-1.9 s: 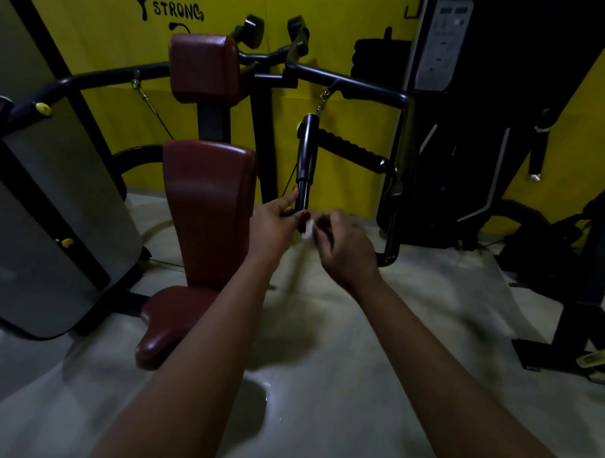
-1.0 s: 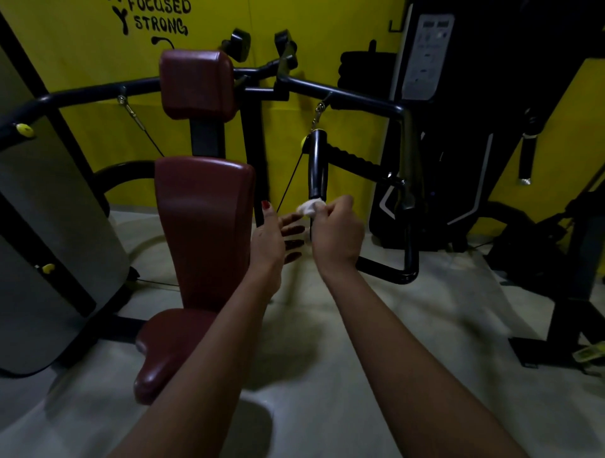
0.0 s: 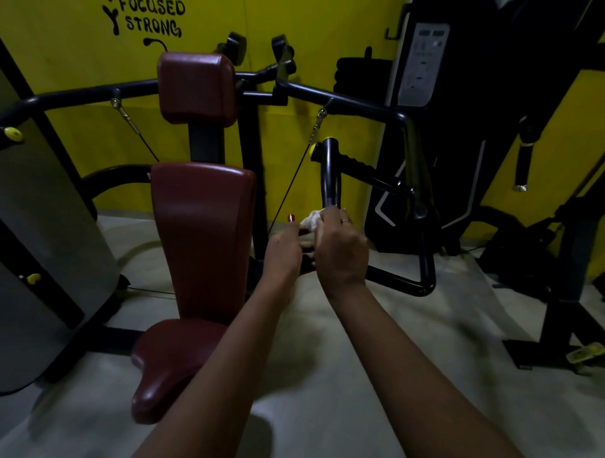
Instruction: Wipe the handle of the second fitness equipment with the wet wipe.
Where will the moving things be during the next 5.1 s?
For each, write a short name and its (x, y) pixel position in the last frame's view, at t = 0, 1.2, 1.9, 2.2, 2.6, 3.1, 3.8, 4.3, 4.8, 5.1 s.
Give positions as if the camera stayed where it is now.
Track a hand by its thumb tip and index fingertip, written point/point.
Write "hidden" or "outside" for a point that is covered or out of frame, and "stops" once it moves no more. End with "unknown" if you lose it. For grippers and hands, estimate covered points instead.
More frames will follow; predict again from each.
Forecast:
white wet wipe: (311, 221) (350, 195) (330, 185) (328, 155) (314, 154) (311, 157) (311, 166) (346, 146) (315, 148) (313, 162)
left hand: (295, 218)/(319, 230) (292, 184)/(324, 195) (292, 170)/(328, 191) (290, 170)/(329, 191) (292, 165)/(329, 192) (287, 162)/(322, 190) (321, 162)/(338, 203) (316, 182)/(326, 177) (328, 186)/(327, 170) (328, 190)/(324, 172)
right hand: (322, 224)/(324, 221) (336, 200)/(330, 198) (344, 183)/(341, 182) (333, 165)/(325, 158) (316, 165)/(313, 165) (320, 155)/(314, 151) (335, 165)/(314, 170) (341, 153)/(326, 173) (328, 150)/(327, 139) (325, 161)/(318, 154)

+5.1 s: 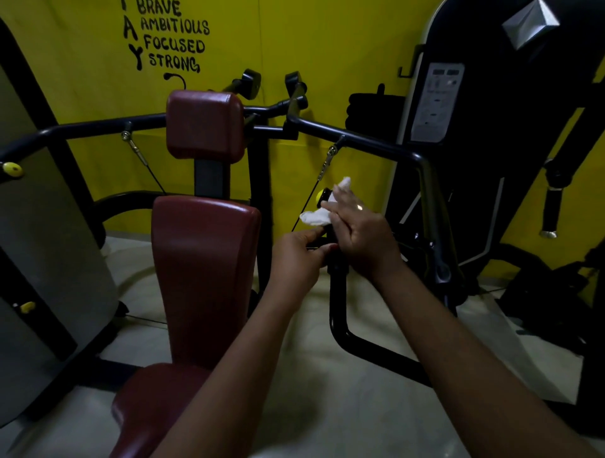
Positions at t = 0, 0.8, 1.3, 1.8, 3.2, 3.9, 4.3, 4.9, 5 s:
white wet wipe: (320, 213) (313, 197) (325, 187) (353, 235) (414, 376) outside outside outside (604, 224)
left hand: (335, 248)/(331, 226) (332, 247)/(326, 224) (332, 246)/(325, 222) (334, 245)/(302, 217) (413, 336)/(418, 316) outside outside outside (597, 214)/(601, 215)
right hand: (333, 214)/(325, 205) (328, 184)/(324, 197) (341, 188)/(335, 187) (354, 230)/(334, 243) (431, 375)/(417, 361) outside outside outside outside

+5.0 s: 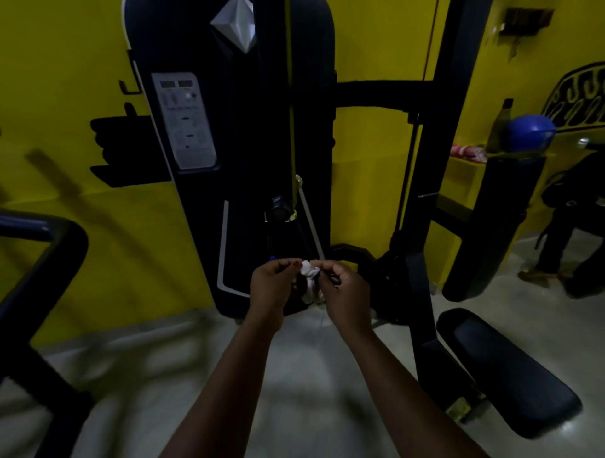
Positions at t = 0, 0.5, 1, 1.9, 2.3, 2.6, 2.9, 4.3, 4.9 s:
white wet wipe: (309, 275) (322, 241) (302, 236) (297, 210) (283, 236) (291, 242) (298, 211) (304, 234) (303, 232)
left hand: (296, 266)/(304, 264) (287, 235)/(281, 231) (294, 219)/(282, 217) (294, 199)/(280, 207) (292, 199)/(285, 205) (288, 202)/(286, 203) (288, 201)/(280, 205) (288, 200)/(276, 208) (288, 202)/(273, 210)
right hand: (320, 271)/(313, 264) (329, 229)/(323, 226) (310, 245)/(306, 240) (297, 212)/(300, 211) (285, 211)/(284, 213) (280, 218)/(273, 228) (300, 221)/(297, 215) (307, 238)/(298, 237) (299, 232)/(294, 224)

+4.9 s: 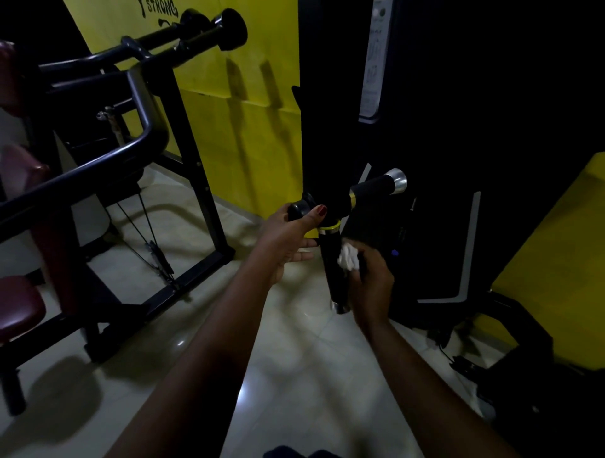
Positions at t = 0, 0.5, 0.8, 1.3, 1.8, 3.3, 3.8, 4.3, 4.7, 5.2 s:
white wet wipe: (349, 257) (316, 266) (317, 273) (350, 240) (331, 288) (341, 281) (343, 271) (345, 268) (347, 265) (349, 263)
left hand: (323, 208)/(313, 206) (321, 204)/(313, 207) (321, 204)/(313, 205) (321, 208)/(313, 206) (335, 241)/(328, 235) (335, 241)/(326, 235) (343, 251)/(330, 240) stops
right hand: (346, 253)/(341, 240) (328, 240)/(315, 243) (327, 249)/(314, 246) (343, 253)/(338, 245) (324, 296)/(340, 280) (345, 275)/(349, 269) (354, 262)/(348, 257) (339, 253)/(329, 245) (329, 258)/(318, 255) (349, 267)/(347, 262)

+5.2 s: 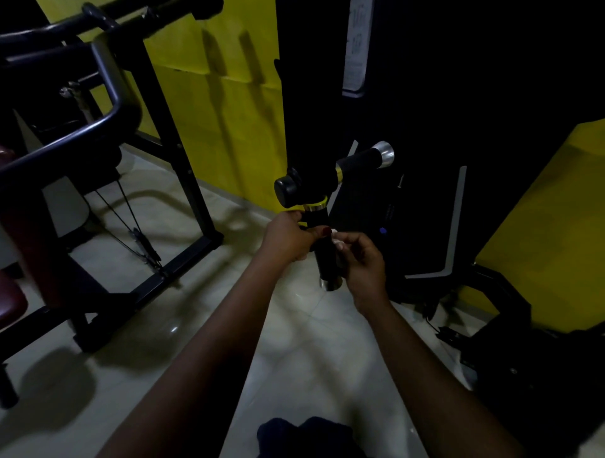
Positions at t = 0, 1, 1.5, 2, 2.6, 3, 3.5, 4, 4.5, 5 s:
white wet wipe: (337, 240) (324, 260) (333, 261) (341, 261) (336, 257) (335, 277) (327, 286) (320, 295) (339, 275) (338, 277)
left hand: (327, 228)/(317, 218) (325, 231)/(317, 224) (326, 230)/(316, 224) (324, 229)/(316, 224) (327, 252)/(318, 239) (335, 262)/(328, 265) (337, 265)/(318, 249) (339, 265)/(324, 254) stops
right hand: (337, 244)/(334, 239) (327, 259)/(330, 256) (316, 277)/(312, 270) (338, 257)/(334, 255) (338, 265)/(333, 265) (340, 277)/(340, 276) (331, 273)/(319, 268) (315, 296)/(314, 289) (341, 280)/(342, 278) (340, 283)/(336, 277)

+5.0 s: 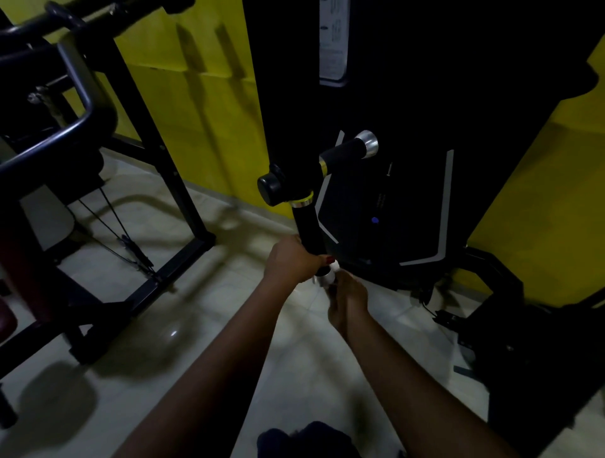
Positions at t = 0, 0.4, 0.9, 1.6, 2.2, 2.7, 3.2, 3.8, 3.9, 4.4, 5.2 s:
white wet wipe: (333, 270) (331, 274) (342, 271) (327, 150) (330, 165) (331, 177) (326, 180) (339, 175) (343, 173) (339, 166) (333, 154)
left hand: (331, 258)/(314, 248) (332, 257)/(317, 248) (333, 254)/(317, 246) (312, 161)/(248, 139) (328, 164)/(291, 149) (325, 165)/(292, 148) (327, 167)/(294, 150) (325, 169)/(293, 155) (325, 168)/(294, 155) (323, 165)/(291, 148) (323, 167)/(291, 149)
right hand: (335, 276)/(331, 271) (321, 285)/(317, 277) (334, 281)/(334, 279) (331, 158)/(329, 148) (333, 166)/(322, 144) (323, 178)/(325, 178) (307, 177)/(308, 165) (331, 180)/(337, 176) (337, 177)/(342, 175) (330, 148)/(319, 150) (344, 170)/(342, 150)

